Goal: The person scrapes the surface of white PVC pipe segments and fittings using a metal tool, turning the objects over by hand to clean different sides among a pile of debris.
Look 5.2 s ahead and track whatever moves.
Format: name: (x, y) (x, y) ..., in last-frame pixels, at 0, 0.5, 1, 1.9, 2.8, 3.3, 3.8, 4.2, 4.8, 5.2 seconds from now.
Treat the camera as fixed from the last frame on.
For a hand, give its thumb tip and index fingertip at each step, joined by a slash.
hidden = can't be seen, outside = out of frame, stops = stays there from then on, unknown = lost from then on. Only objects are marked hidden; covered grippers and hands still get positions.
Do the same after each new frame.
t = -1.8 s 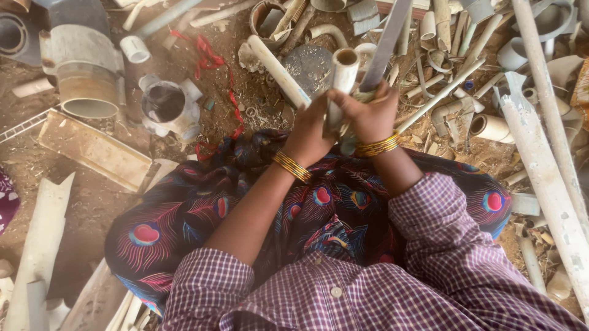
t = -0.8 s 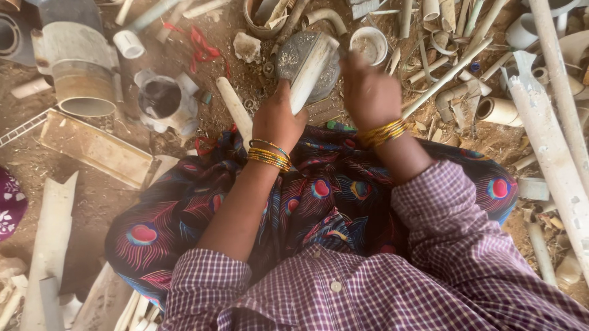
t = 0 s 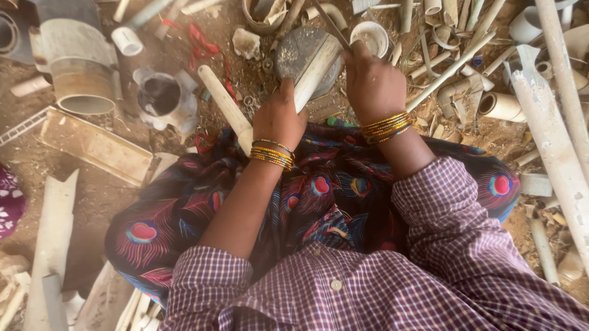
white L-shaped PVC pipe with elbow: (311, 78) (309, 74) (306, 77) (315, 83) (323, 81) (284, 69) (291, 69) (282, 68) stops
long metal knife: (333, 28) hidden hidden (358, 42) (324, 46) (299, 66) (259, 122) (259, 164) (271, 104) (251, 148)
left hand: (300, 109)/(289, 86) (307, 101)/(291, 79) (302, 103)/(289, 83) (307, 112)/(297, 89) (285, 92)/(314, 106) (279, 82)/(292, 82) (288, 79)/(309, 81) (276, 74)/(298, 74) (278, 74)/(295, 74) (279, 74)/(294, 68)
right hand: (341, 64)/(347, 69) (339, 71)/(346, 76) (333, 73)/(340, 71) (347, 62)/(334, 58) (315, 118)/(316, 95) (329, 105)/(322, 102) (301, 129)/(305, 127) (303, 162)/(303, 158) (309, 131)/(312, 124) (301, 151)/(298, 146)

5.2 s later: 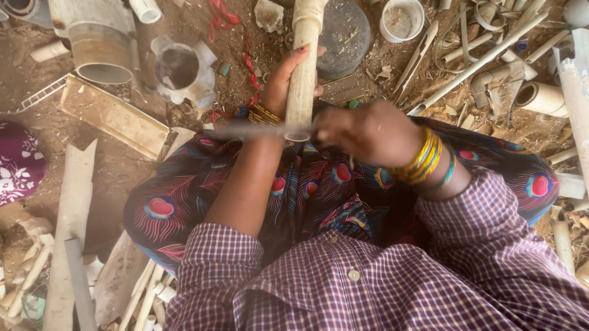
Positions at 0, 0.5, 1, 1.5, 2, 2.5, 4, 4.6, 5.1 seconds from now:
white L-shaped PVC pipe with elbow: (305, 46) (308, 47) (306, 48) (309, 49) (310, 46) (310, 47) (298, 48) (297, 45) (293, 44)
long metal knife: (267, 131) (274, 130) (273, 104) (269, 101) (269, 104) (273, 113) (275, 136) (278, 77) (276, 93)
left hand: (300, 51)/(316, 46) (301, 53)/(318, 48) (314, 106)/(312, 51) (317, 113)/(313, 57) (302, 62)/(317, 56) (306, 62)/(321, 61) (305, 59)/(308, 61) (304, 61)/(314, 62) (300, 63)/(305, 66)
right hand: (320, 138)/(317, 133) (326, 138)/(324, 132) (323, 119)/(322, 114) (316, 123)/(320, 119) (316, 124)/(321, 120) (317, 127)/(324, 124) (317, 143)/(320, 141) (318, 109)/(322, 106) (319, 123)/(323, 122)

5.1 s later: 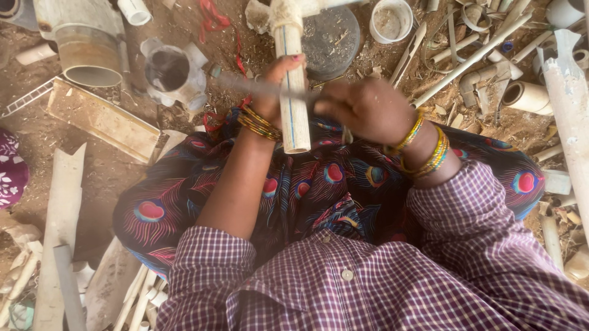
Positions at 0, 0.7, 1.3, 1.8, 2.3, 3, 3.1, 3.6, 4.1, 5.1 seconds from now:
white L-shaped PVC pipe with elbow: (288, 41) (299, 37) (298, 37) (296, 37) (301, 34) (297, 36) (298, 35) (292, 37) (282, 37) (279, 43)
long metal knife: (271, 90) (266, 98) (268, 90) (275, 69) (259, 133) (275, 69) (259, 138) (271, 95) (263, 76) (298, 43)
left hand: (295, 60)/(300, 64) (323, 112)/(311, 70) (297, 64)/(304, 68) (301, 59)/(306, 67) (308, 65)/(311, 77) (301, 61)/(310, 67) (304, 62)/(308, 73) (316, 84)/(311, 68) (284, 56)/(299, 65) (268, 51)/(291, 65)
right hand: (316, 120)/(320, 119) (317, 116)/(326, 113) (314, 111)/(314, 107) (311, 112)/(317, 109) (311, 130)/(316, 126) (317, 109)/(322, 105) (316, 131)/(316, 127) (318, 120)/(324, 114) (312, 116)/(313, 116) (318, 85)/(317, 81)

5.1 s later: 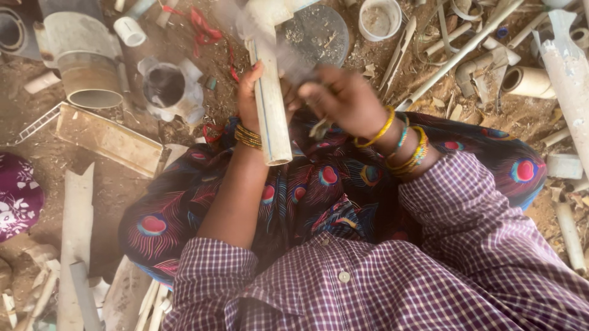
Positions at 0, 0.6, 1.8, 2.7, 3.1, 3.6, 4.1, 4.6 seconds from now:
white L-shaped PVC pipe with elbow: (264, 51) (296, 52) (295, 44) (282, 53) (269, 49) (264, 55) (271, 51) (273, 49)
long metal knife: (279, 52) (414, 7) (275, 48) (244, 118) (232, 124) (235, 74) (244, 55) hidden
left hand: (253, 60)/(277, 72) (291, 91)/(308, 104) (278, 59)/(301, 72) (263, 62)/(292, 65) (249, 57)/(279, 62) (245, 65)/(272, 63) (250, 64)/(288, 60) (253, 52)/(282, 78)
right hand: (302, 91)/(302, 87) (370, 17)/(374, 25) (310, 82)/(312, 72) (289, 119)/(291, 114) (284, 127)/(285, 120) (273, 105)/(278, 96) (282, 105)/(284, 92) (282, 133)/(278, 126)

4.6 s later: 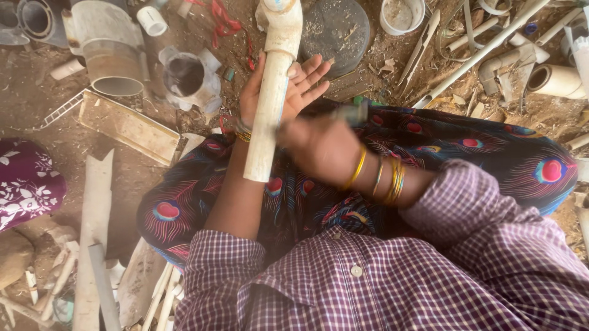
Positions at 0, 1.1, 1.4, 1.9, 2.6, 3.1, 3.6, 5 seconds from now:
white L-shaped PVC pipe with elbow: (281, 51) (278, 60) (282, 64) (285, 62) (282, 63) (283, 61) (281, 67) (297, 50)
long metal knife: hidden hidden (245, 107) (237, 154) hidden hidden (228, 184) (267, 64)
left hand: (260, 54)/(290, 81) (257, 55)/(287, 79) (263, 58)/(295, 78) (264, 54)/(298, 73) (261, 57)/(294, 70) (263, 53)/(293, 72) (263, 53)/(299, 70) (278, 59)/(311, 65)
right hand: (290, 136)/(286, 129) (291, 138)/(283, 134) (286, 139)/(292, 134) (287, 150)/(287, 148) (288, 148)/(293, 145) (294, 151)/(294, 145) (286, 185)/(291, 175) (309, 103)/(311, 105)

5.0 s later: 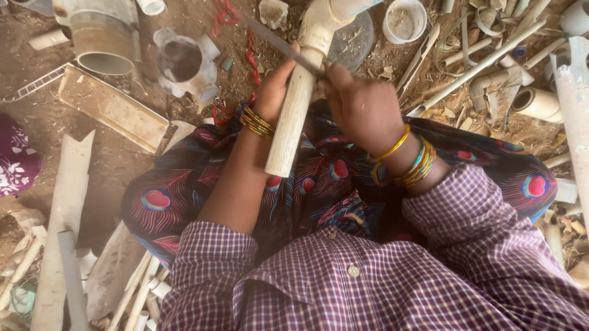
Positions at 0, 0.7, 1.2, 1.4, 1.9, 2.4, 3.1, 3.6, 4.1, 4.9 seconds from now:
white L-shaped PVC pipe with elbow: (315, 44) (264, 28) (299, 40) (303, 46) (300, 49) (294, 53) (297, 52) (293, 50) (293, 50) (300, 53)
long metal knife: (289, 52) (335, 26) (315, 21) (295, 31) (321, 18) (288, 33) (293, 21) (303, 20) (308, 14) (300, 25)
left hand: (295, 50)/(326, 61) (268, 33)/(282, 42) (313, 67)/(294, 56) (313, 77)/(296, 56) (314, 82)/(297, 68) (309, 80)/(294, 68) (312, 85)/(292, 66) (309, 82)/(288, 66) (309, 82)/(287, 67) (313, 81)/(289, 62)
right hand: (325, 95)/(326, 97) (344, 68)/(348, 71) (337, 62)/(337, 52) (330, 69)/(329, 58) (332, 56)/(330, 49) (318, 74)/(319, 66) (328, 61)/(332, 54) (325, 63)/(326, 52) (328, 61)/(326, 54) (329, 50)/(326, 52)

